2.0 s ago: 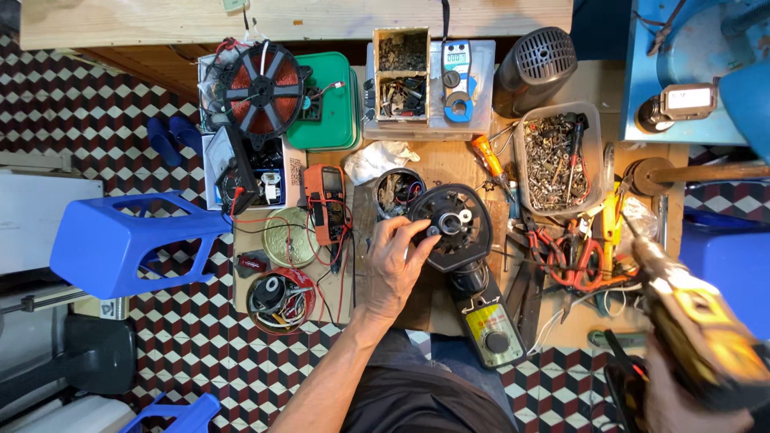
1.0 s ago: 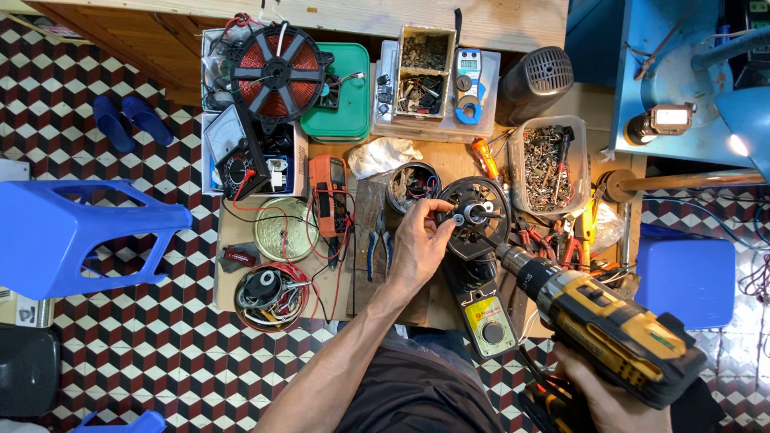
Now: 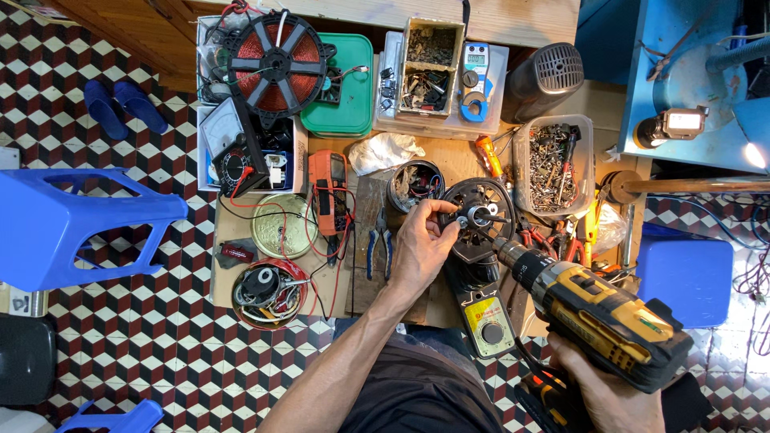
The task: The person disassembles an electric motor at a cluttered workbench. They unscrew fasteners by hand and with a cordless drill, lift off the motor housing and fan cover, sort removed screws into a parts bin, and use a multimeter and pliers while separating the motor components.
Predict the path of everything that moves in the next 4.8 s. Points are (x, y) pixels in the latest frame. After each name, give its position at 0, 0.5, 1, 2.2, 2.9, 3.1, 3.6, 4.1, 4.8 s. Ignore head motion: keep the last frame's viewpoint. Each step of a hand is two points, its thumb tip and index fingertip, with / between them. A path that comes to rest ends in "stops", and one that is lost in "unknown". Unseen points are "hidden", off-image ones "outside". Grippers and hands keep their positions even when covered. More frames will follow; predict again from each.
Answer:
yellow and black cordless drill: (599, 315) (595, 316) (603, 328) (558, 297) (547, 259) (549, 252) (547, 249) (536, 242) (548, 263)
black fan motor with control base: (476, 247) (478, 246) (478, 246) (473, 250) (462, 252) stops
left hand: (458, 226)/(452, 211) (459, 227)/(463, 218) (460, 228)/(462, 220) (454, 229)/(430, 188) (446, 230)/(433, 195) stops
right hand: (558, 345)/(571, 313) (553, 344)/(562, 320) (559, 354)/(577, 317) (555, 339)/(556, 321) (511, 295)/(512, 257) (513, 295)/(511, 255) (518, 294)/(513, 259) (542, 298)/(514, 257) (569, 298)/(562, 234)

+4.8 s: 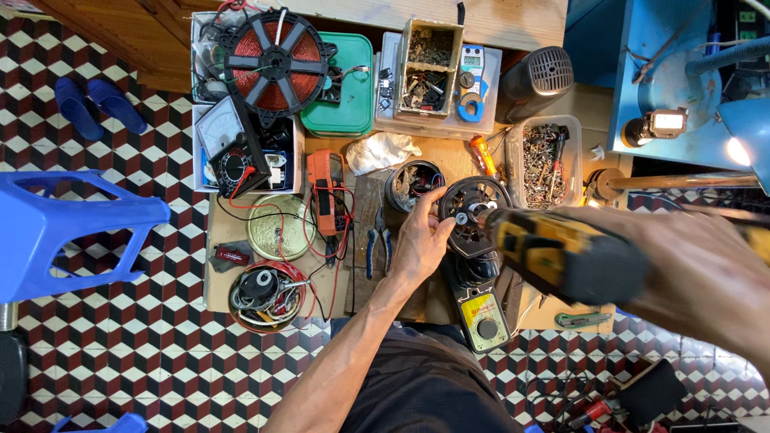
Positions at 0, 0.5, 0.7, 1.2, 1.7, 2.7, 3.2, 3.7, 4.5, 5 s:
yellow and black cordless drill: (563, 253) (640, 267) (640, 265) (643, 267) (638, 264) (598, 247) (607, 215) (598, 217) (604, 197) (606, 206)
black fan motor with control base: (475, 245) (490, 243) (498, 245) stops
left hand: (453, 223)/(444, 190) (473, 219)/(457, 193) (486, 219)/(472, 191) (489, 223)/(473, 192) (485, 224)/(468, 192) (487, 224)/(469, 190) (485, 225)/(469, 190) stops
right hand: (585, 284)/(575, 225) (621, 293)/(635, 261) (629, 287)/(640, 262) (638, 294)/(632, 259) (637, 290)/(640, 262) (640, 271)/(631, 240) (638, 241)/(618, 213) (627, 248)/(628, 227) (620, 246)/(601, 209) (616, 238)/(581, 203)

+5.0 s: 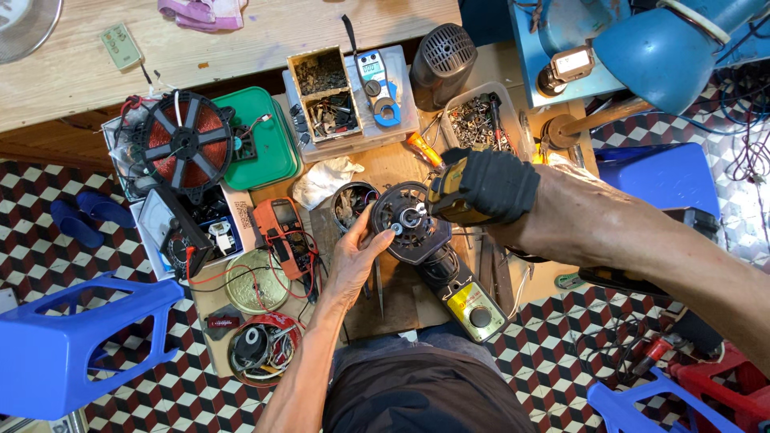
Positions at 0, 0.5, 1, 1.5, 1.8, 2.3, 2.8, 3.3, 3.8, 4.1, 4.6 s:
yellow and black cordless drill: (484, 189) (480, 192) (694, 304) (627, 189) (601, 165) (578, 182) stops
black fan motor with control base: (425, 248) (424, 248) (426, 246) (443, 235) (437, 232) (437, 232) (437, 232) (444, 231) (484, 233) (509, 221) (485, 235)
left hand: (391, 233)/(377, 202) (391, 234)/(377, 202) (392, 228)/(380, 195) (407, 243)/(378, 222) (418, 264)/(388, 256) (389, 300)/(388, 288) (383, 274)/(391, 265) (399, 257)/(403, 245) (394, 250)/(399, 237) (391, 237)/(408, 238) (441, 335)/(439, 283)
right hand: (484, 226)/(445, 200) (472, 221)/(440, 201) (643, 318)/(658, 302) (610, 189)/(601, 180) (576, 181)/(569, 180) (482, 118)/(511, 66) (483, 245)/(483, 220) (431, 256)/(450, 236) (497, 258)/(497, 241) (538, 240)/(537, 237) (517, 244)/(496, 232)

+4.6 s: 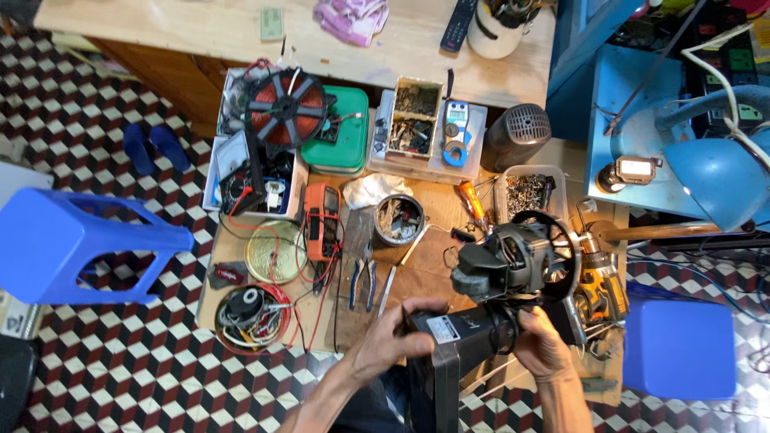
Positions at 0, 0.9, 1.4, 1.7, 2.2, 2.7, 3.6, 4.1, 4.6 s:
black fan motor with control base: (499, 289) (467, 290) (468, 299) (482, 297) (475, 280) (487, 289) (502, 282) stops
round tin can of scraps: (398, 220) (398, 220) (398, 220) (398, 220) (398, 220) (398, 220) (388, 224) (372, 205) (381, 198)
left hand: (431, 344)/(444, 306) (506, 381)/(510, 356) (513, 366)/(509, 337) (526, 349)/(527, 323) (525, 338)/(527, 315) (456, 314)/(459, 300) (434, 231)/(439, 219) (419, 222)/(417, 223) (436, 219)/(429, 218)
right hand: (525, 313)/(509, 296) (471, 293)/(459, 309) (531, 318)/(517, 310) (531, 340)/(539, 327) (537, 304)/(529, 311) (544, 306)/(533, 309) (561, 305)/(565, 304) (563, 302)/(567, 302) (567, 303)/(568, 303)

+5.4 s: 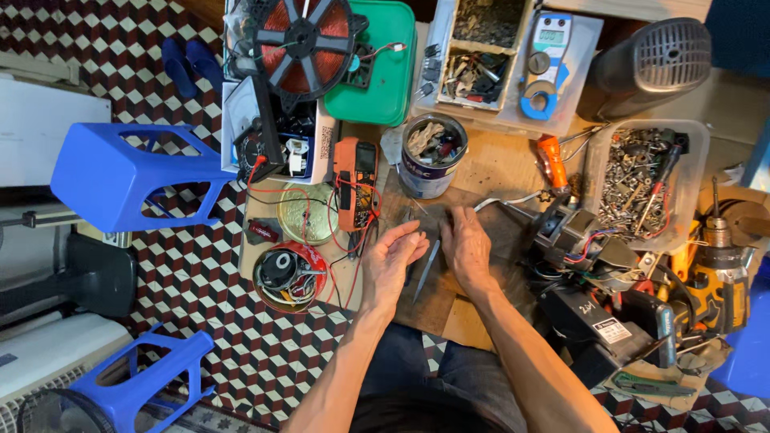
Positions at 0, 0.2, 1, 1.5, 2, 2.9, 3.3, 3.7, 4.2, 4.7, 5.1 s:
black fan motor with control base: (584, 271) (584, 271) (584, 271) (584, 271) (584, 271) (594, 277) (601, 275) (601, 273) (597, 273) (593, 275) (590, 275)
left hand: (413, 238)/(415, 228) (410, 237)/(413, 226) (644, 201)/(640, 195) (520, 195)/(528, 172) (581, 260)/(592, 250) (549, 235)/(558, 215) (539, 210)/(548, 185) (548, 223)/(551, 201) (537, 221)/(540, 199) (533, 219)/(537, 198) (531, 219)/(533, 199)
right hand: (443, 226)/(449, 213) (442, 223)/(447, 218) (691, 233)/(685, 231) (656, 224)/(647, 219) (654, 293)/(650, 279) (627, 230)/(625, 218) (617, 213)/(615, 193) (606, 213)/(605, 191) (613, 215)/(608, 193) (615, 191)/(617, 181) (621, 188)/(618, 181)

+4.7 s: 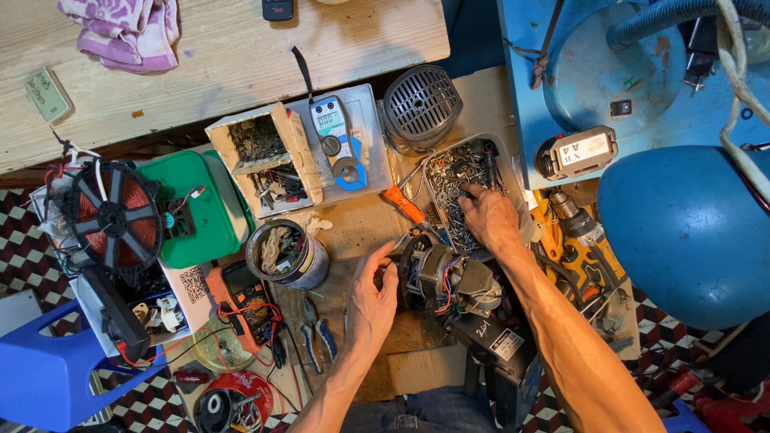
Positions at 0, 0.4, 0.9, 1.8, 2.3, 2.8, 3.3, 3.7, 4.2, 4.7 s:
black fan motor with control base: (463, 292) (462, 293) (463, 293) (465, 319) stops
small metal screw: hidden hidden hidden (495, 237) (477, 248) hidden hidden hidden hidden hidden
left hand: (392, 266)/(389, 244) (390, 267)/(388, 245) (388, 269)/(386, 248) (486, 252)/(483, 227) (466, 260)/(468, 248) (388, 299)/(391, 296) (426, 319)/(427, 313) (446, 307)/(443, 298) (443, 298)/(445, 296) (457, 297)/(456, 294)
right hand: (463, 197)/(464, 184) (464, 194)/(463, 186) (460, 193)/(461, 187) (507, 236)/(493, 238) (487, 250)/(480, 257) (464, 335)/(463, 328) (442, 321)/(448, 298) (443, 329)/(452, 304) (440, 327)/(453, 296) (445, 322)/(461, 303)

